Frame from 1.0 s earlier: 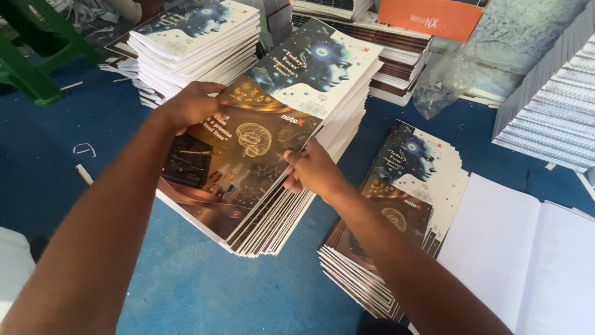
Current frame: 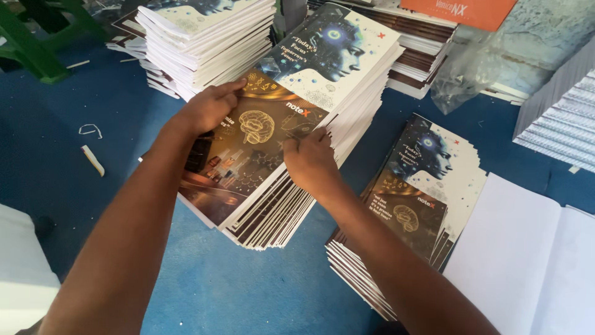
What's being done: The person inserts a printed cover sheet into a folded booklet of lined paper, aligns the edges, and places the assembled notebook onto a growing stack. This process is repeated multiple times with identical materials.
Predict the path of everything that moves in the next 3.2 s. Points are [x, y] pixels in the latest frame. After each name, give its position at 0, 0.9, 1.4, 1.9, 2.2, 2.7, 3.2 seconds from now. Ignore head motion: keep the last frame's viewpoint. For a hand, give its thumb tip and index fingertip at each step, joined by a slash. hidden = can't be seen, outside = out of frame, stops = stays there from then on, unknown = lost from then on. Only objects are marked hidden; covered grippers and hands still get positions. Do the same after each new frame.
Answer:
notebook bundle with brown and blue printed cover: [281, 114] [272, 107] [269, 98] stops
open folded booklet of white lined paper: [547, 270] [547, 270] [547, 270] [547, 270] [538, 303] [544, 311] [571, 329]
left hand: [232, 100]/[243, 83] [253, 105]/[252, 89] [401, 182]/[410, 167] [442, 271]/[445, 258] [424, 284]/[421, 267] [431, 285]/[422, 285] [466, 295]/[458, 297]
right hand: [291, 150]/[295, 143] [344, 140]/[362, 128] [464, 200]/[480, 189] [492, 298]/[517, 286] outside/[490, 315] outside/[481, 329] outside

